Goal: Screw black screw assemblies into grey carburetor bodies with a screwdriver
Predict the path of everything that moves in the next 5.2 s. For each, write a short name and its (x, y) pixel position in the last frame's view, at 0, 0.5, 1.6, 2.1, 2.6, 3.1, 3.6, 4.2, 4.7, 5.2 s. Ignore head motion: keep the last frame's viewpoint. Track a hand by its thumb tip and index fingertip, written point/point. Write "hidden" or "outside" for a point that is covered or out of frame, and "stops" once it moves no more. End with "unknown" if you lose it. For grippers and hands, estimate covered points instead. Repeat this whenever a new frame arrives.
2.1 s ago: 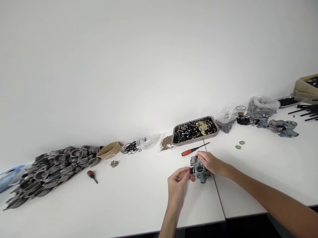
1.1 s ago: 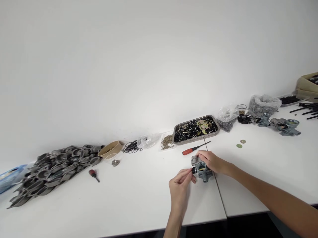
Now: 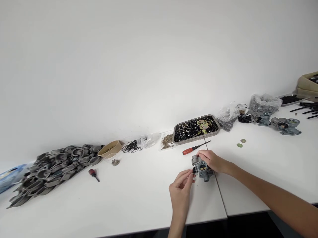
long red-handled screwdriver: (193, 149) (193, 149) (149, 143) (151, 144) (152, 143) (154, 144) (155, 144) (155, 144) (154, 144) (152, 143)
round brass disc: (239, 145) (239, 145) hidden (239, 143) (217, 141) (197, 155) (198, 164) (200, 165) stops
left hand: (194, 173)/(195, 172) (185, 164)/(187, 164) (145, 139)/(144, 142) (148, 140)/(148, 141) (149, 140)/(148, 141) (150, 141)/(148, 142) (151, 141)/(150, 143) (151, 140)/(150, 143) (151, 142)/(150, 143) (148, 139)/(146, 141)

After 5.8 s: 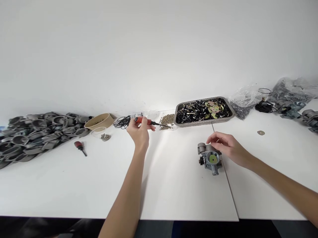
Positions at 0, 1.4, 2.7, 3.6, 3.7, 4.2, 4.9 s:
long red-handled screwdriver: (152, 122) (177, 128) (180, 129) (201, 108) (198, 108) (181, 111) (196, 122)
left hand: (146, 117)/(144, 120) (169, 121)/(171, 123) (172, 122)/(174, 124) (204, 101)/(212, 96) (197, 101)/(208, 96) (158, 87)/(198, 100) (202, 102)/(211, 114)
right hand: (212, 143)/(208, 146) (207, 143)/(206, 141) (209, 141)/(209, 143) (213, 145)/(214, 143) (213, 147)/(213, 145) (210, 176)/(196, 156) (207, 171)/(197, 164)

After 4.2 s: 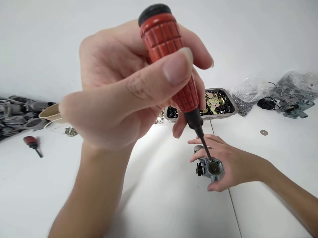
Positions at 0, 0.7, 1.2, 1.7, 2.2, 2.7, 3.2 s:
grey carburetor body: (211, 168) (209, 167) (209, 168) (210, 168) (211, 169) (210, 169) (215, 184)
long red-handled screwdriver: hidden (211, 125) (218, 132) hidden hidden hidden hidden
right hand: (211, 190)/(193, 163) (208, 184)/(194, 174) (207, 184)/(194, 173) (207, 184)/(195, 174) (208, 184)/(195, 174) stops

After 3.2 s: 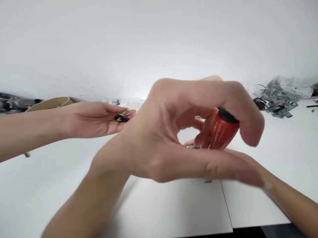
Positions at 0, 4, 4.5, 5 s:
grey carburetor body: (208, 178) (201, 179) stops
long red-handled screwdriver: hidden (219, 151) (231, 141) (220, 132)

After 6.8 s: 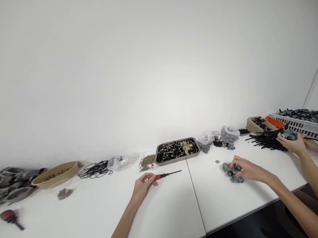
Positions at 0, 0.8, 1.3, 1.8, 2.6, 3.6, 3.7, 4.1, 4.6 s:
grey carburetor body: (233, 172) (248, 153) stops
long red-handled screwdriver: (162, 176) (163, 172) (162, 169) (162, 171) (159, 171) stops
clear plastic cup of brass screws: (217, 136) (217, 136) (215, 135) (215, 133) (184, 163) (178, 175) (179, 175) (180, 172) (179, 170)
black rubber gasket ring: (216, 133) (216, 133) (215, 132) (216, 129) (184, 156) (178, 167) (178, 167) (178, 165) (177, 163)
left hand: (157, 173)/(155, 176) (159, 172)/(155, 175) (158, 173)/(156, 177) (158, 175)/(156, 178) (177, 167)/(176, 159) (185, 169)/(179, 162) (185, 168)/(179, 162) (184, 165)/(178, 161) (181, 163)/(177, 158)
right hand: (238, 174)/(233, 171) (233, 134)/(229, 133) (215, 134)/(215, 134) (216, 130)/(216, 132) (187, 158)/(187, 162) (185, 167)/(180, 168) (185, 166)/(180, 167) (186, 164)/(180, 162) (186, 162)/(182, 162)

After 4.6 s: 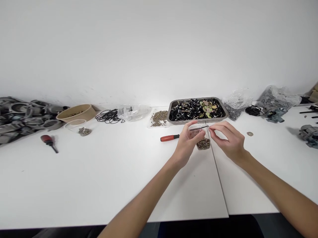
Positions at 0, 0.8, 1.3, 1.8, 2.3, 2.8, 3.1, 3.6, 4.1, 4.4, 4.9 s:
clear plastic cup of brass screws: (201, 138) (197, 138) (196, 137) (195, 138) (194, 138) (193, 137) (193, 137) (198, 139) (201, 141) (195, 136) (191, 136)
black rubber gasket ring: (199, 128) (195, 129) (195, 129) (193, 131) (193, 136) (193, 142) (193, 143) (199, 147) (202, 149) (199, 152) (200, 144)
left hand: (206, 130)/(199, 122) (202, 130)/(197, 121) (200, 127)/(198, 122) (203, 130)/(196, 121) (201, 126)/(194, 120) (197, 123)/(190, 117) (198, 125)/(194, 118) (208, 143)/(204, 122) (210, 150)/(206, 119) (197, 135)/(191, 107) (199, 138)/(191, 117)
right hand: (213, 130)/(209, 130) (201, 151)/(203, 131) (201, 142)/(201, 138) (201, 143)/(201, 138) (199, 144)/(201, 144) (199, 143)/(203, 150) (199, 146)/(202, 150) (202, 135)/(202, 137) (203, 143)/(207, 145) (204, 149)/(207, 149) (207, 143)/(207, 145)

